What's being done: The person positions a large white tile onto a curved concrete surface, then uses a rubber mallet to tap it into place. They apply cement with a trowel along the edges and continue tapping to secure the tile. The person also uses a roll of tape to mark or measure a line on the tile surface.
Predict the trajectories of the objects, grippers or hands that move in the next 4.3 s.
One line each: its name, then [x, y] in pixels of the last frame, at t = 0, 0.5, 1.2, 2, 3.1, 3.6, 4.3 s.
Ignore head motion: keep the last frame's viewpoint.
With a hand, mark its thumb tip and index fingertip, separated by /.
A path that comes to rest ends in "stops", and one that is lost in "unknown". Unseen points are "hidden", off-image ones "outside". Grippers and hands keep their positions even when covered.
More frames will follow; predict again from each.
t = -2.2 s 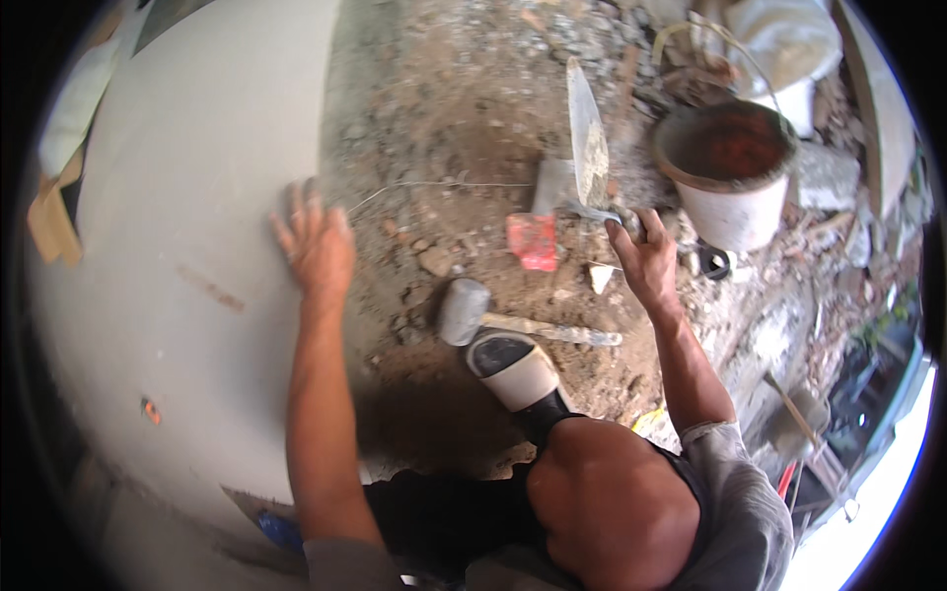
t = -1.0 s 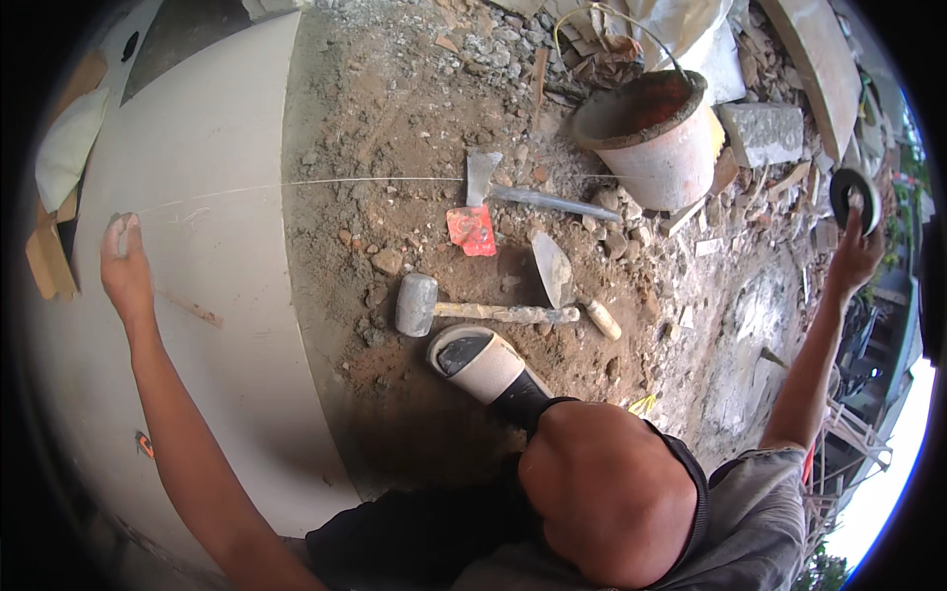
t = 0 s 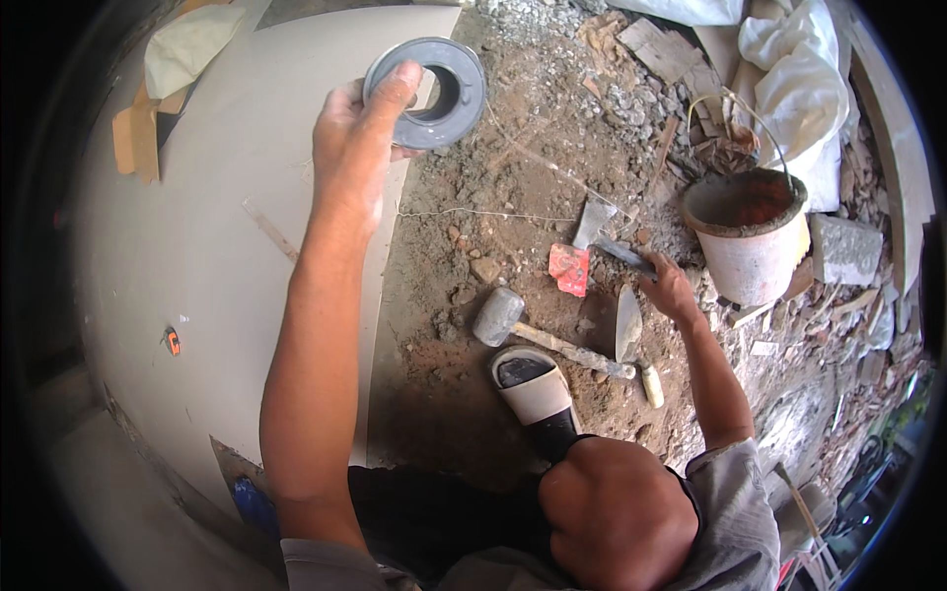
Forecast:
spool of white string: [425, 93] [274, 39] [294, 453] [256, 425] [286, 413] [296, 423] [288, 431]
hatchet with grey metal handle: [616, 248] [662, 271] [653, 283] stops
left hand: [407, 68]/[399, 84] [245, 14]/[243, 28] [287, 399]/[300, 383] [260, 408]/[261, 388] [309, 395]/[292, 372] [333, 408]/[315, 373] [326, 410]/[303, 384]
right hand: [641, 278]/[644, 260] [672, 312]/[675, 301] [373, 356]/[379, 346] [362, 406]/[338, 352] [347, 377]/[361, 369] [385, 397]/[395, 392] [321, 348]/[329, 340]

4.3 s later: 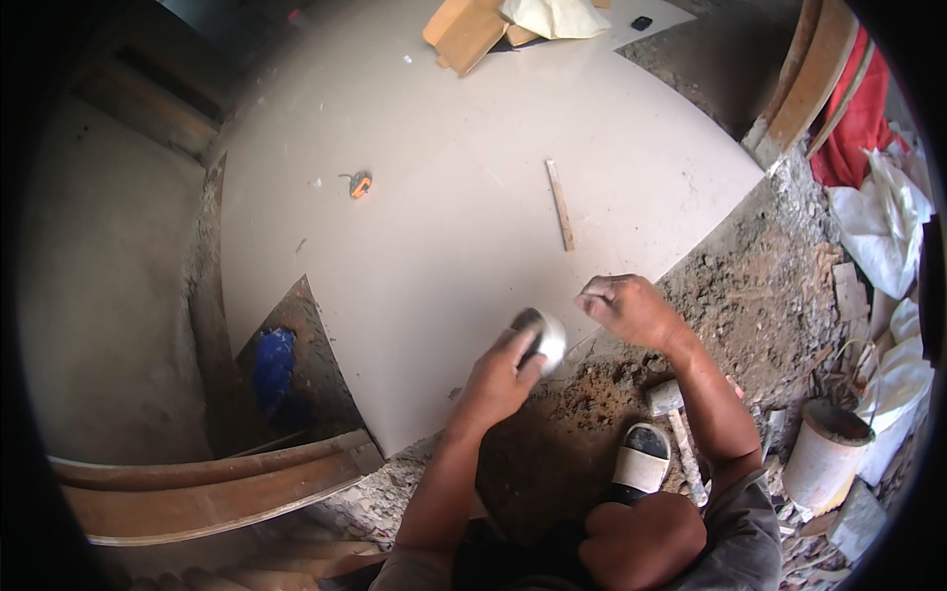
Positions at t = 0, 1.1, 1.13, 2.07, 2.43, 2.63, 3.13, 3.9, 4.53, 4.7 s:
spool of white string: [539, 341] [475, 323] [484, 329] [481, 318] [477, 332] [482, 346] [485, 314] [633, 324] [651, 64] [651, 64]
left hand: [535, 356]/[536, 322] [434, 342]/[425, 310] [445, 349]/[438, 314] [479, 312]/[442, 296] [481, 307]/[430, 280] [474, 311]/[421, 276] [462, 294]/[446, 280] [576, 289]/[579, 279] [511, 345]/[480, 329] [551, 326]/[530, 296]
right hand: [582, 311]/[580, 312] [533, 380]/[524, 380] [535, 371]/[528, 372] [516, 310]/[520, 307] [538, 239]/[543, 244] [546, 229]/[552, 237] [520, 302]/[521, 306] [611, 263]/[600, 258] [707, 235]/[709, 219] [716, 383]/[718, 376]

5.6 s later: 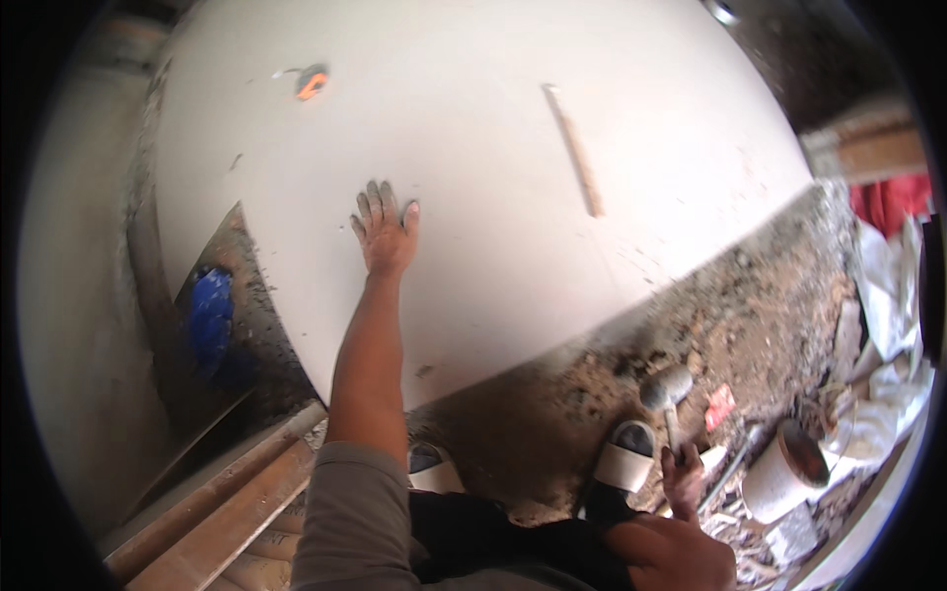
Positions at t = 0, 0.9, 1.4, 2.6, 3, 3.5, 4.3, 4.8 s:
rubber mallet with wooden handle: [670, 411] [563, 318] [539, 327] [444, 288] [458, 283] stops
left hand: [418, 204]/[385, 181] [304, 144]/[276, 143] [372, 122]/[342, 109] [476, 82]/[452, 58] [469, 54]/[433, 40] [496, 51]/[476, 28] [329, 134]/[305, 124] [266, 181]/[248, 180]
right hand: [665, 453]/[675, 457] [597, 369]/[607, 356] [564, 373]/[567, 358] [478, 330]/[487, 311] [666, 156]/[695, 149] [655, 153]/[687, 139] [677, 152]/[704, 136] [703, 196]/[719, 184]

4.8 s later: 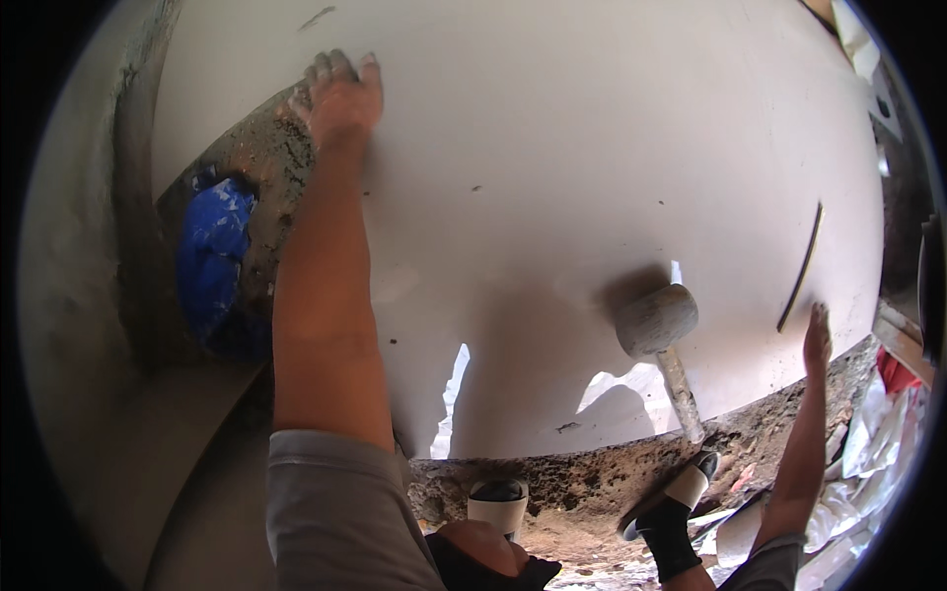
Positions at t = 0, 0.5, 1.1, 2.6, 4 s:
rubber mallet with wooden handle: [666, 349] [666, 348] [582, 75] [729, 508] [714, 355]
left hand: [365, 61]/[328, 50] [391, 54]/[367, 36] [455, 41]/[432, 16] [727, 365]/[744, 337] [754, 583]/[773, 541]
right hand: [810, 310]/[819, 301] [673, 390]/[698, 370] [624, 194]/[631, 173] [692, 533]/[692, 530] [733, 366]/[741, 357]

